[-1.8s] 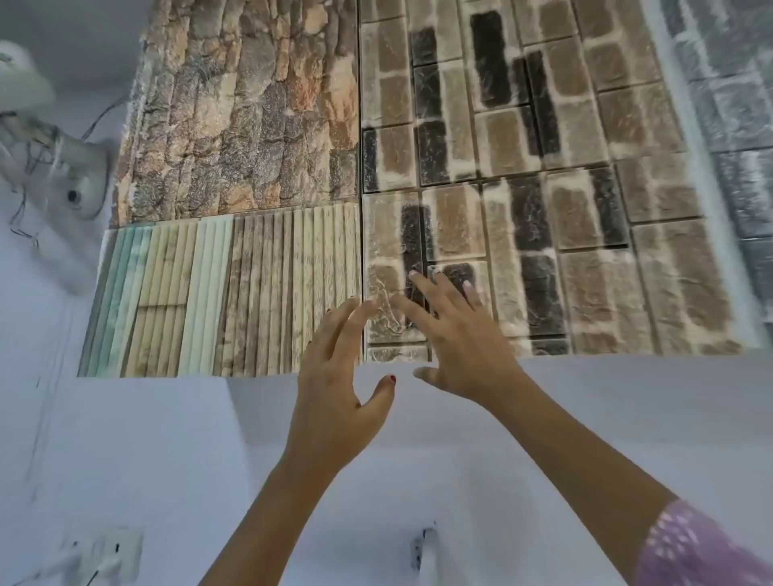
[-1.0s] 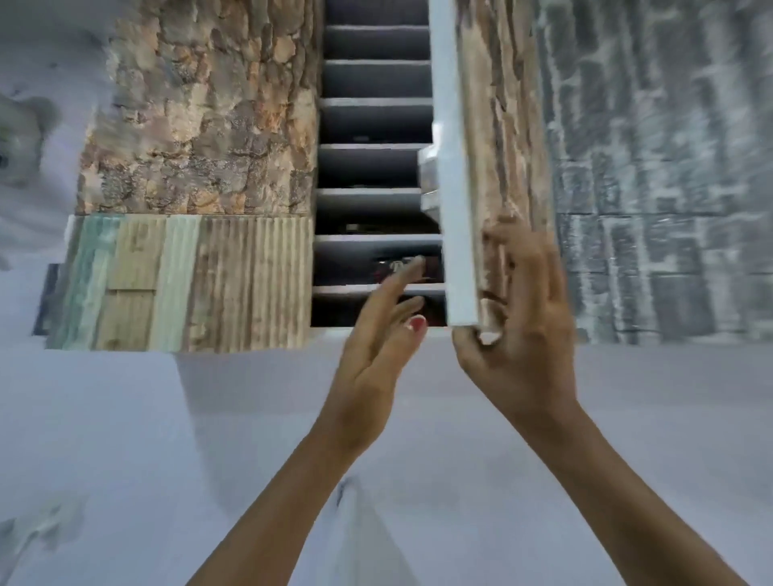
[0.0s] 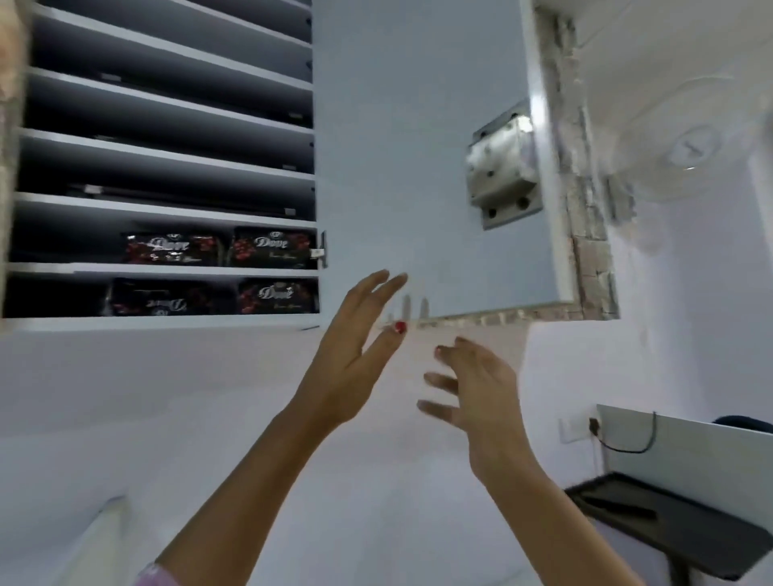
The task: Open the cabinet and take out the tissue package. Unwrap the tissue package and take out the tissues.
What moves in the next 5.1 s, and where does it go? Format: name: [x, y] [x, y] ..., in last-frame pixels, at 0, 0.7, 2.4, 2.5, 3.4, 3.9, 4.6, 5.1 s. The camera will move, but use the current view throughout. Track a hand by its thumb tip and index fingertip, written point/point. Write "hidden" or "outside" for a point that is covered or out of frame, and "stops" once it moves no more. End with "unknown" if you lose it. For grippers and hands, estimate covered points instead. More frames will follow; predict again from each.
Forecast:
black and clear Dove tissue wrapper: [169, 298] [152, 298] hidden outside outside outside outside outside
left hand: [407, 322]/[414, 272] outside unknown
right hand: [435, 346]/[442, 325] [177, 290]/[197, 288] unknown

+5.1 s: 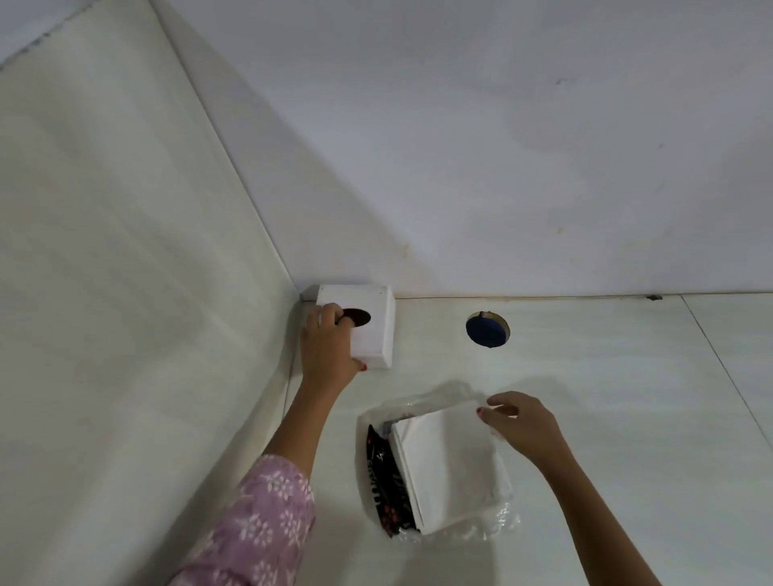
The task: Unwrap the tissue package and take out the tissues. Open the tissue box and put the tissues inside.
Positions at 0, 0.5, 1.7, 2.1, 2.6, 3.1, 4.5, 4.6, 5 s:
stack of white tissues: [449, 466] [449, 466] [449, 466] [449, 466] [465, 453] [472, 457] outside outside outside
white tissue box with oval slot: [356, 326] [435, 524] outside outside outside stops
gray square tissue box lid: hidden [494, 534] outside outside stops
left hand: [365, 364]/[351, 321] outside/[404, 467] outside outside/[307, 553] [441, 451]/[418, 452] [460, 456]/[434, 448] outside/[311, 551] outside/[371, 566] outside/[357, 561]
right hand: [478, 410]/[485, 402] [493, 552]/[478, 409] outside [593, 541]/[591, 511] [504, 483]/[508, 443] [514, 483]/[512, 452] outside/[410, 528] outside/[374, 564] outside/[367, 557]

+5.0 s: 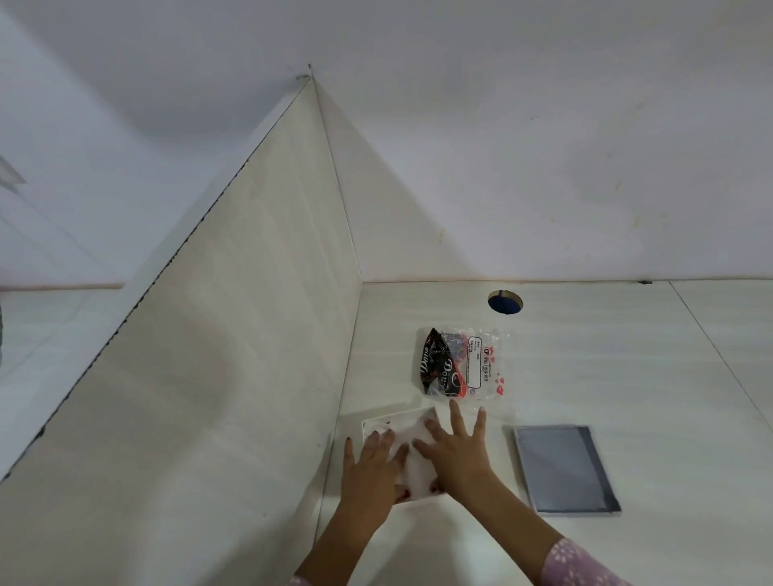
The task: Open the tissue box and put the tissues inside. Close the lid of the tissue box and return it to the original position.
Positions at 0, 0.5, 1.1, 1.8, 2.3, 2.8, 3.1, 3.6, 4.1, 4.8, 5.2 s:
stack of white tissues: [408, 457] [410, 457] [435, 460] hidden hidden hidden hidden hidden hidden hidden hidden
white tissue box with oval slot: [406, 459] [406, 459] [436, 459] [433, 464] [442, 465] [439, 465] [439, 469] [439, 469] [426, 404] [418, 301] [413, 287]
gray square tissue box lid: [565, 470] [565, 470] [575, 438] [430, 455] [441, 459] [439, 459] [439, 464] [439, 464] [385, 393] hidden hidden
left hand: [406, 481]/[406, 437] [407, 473]/[410, 444] [384, 456]/[395, 425] [399, 412]/[404, 399] [419, 419]/[417, 398] [407, 420]/[395, 402] [401, 426]/[395, 417] [401, 426]/[398, 423] [402, 380]/[434, 379] [409, 309]/[406, 300] [397, 301]/[388, 287]
right hand: [431, 478]/[413, 433] [436, 473]/[420, 443] [562, 444]/[561, 447] [454, 490]/[469, 503] [462, 470]/[470, 430] [473, 468]/[471, 422] [465, 462]/[471, 418] [462, 466]/[469, 438] [443, 420]/[435, 380] [433, 296]/[436, 295] [418, 284]/[435, 285]

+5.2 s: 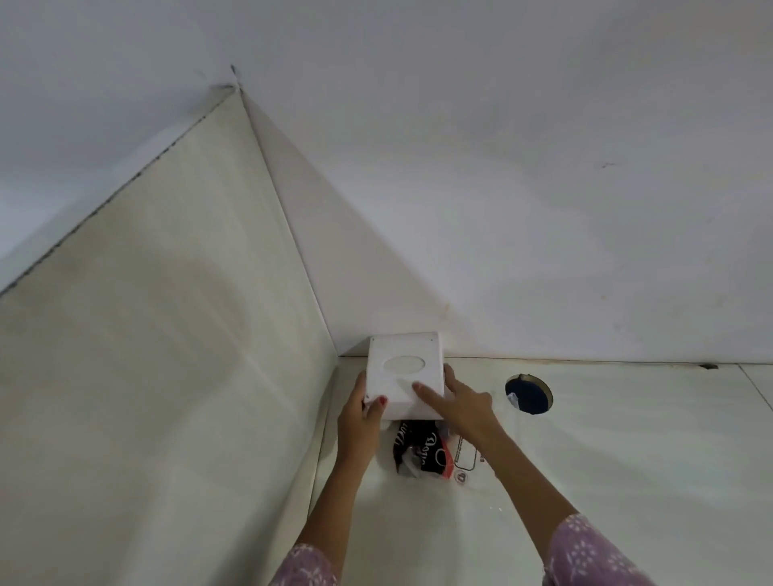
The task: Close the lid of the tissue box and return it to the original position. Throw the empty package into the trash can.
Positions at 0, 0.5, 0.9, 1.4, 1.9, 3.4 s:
black and clear Dove tissue wrapper: [435, 449] [476, 502] [472, 496] outside outside outside
left hand: [383, 398]/[371, 373] [388, 402]/[367, 380] [398, 409]/[357, 382] outside outside outside
right hand: [413, 385]/[434, 370] [470, 526]/[466, 440] [484, 490]/[471, 466] outside outside outside

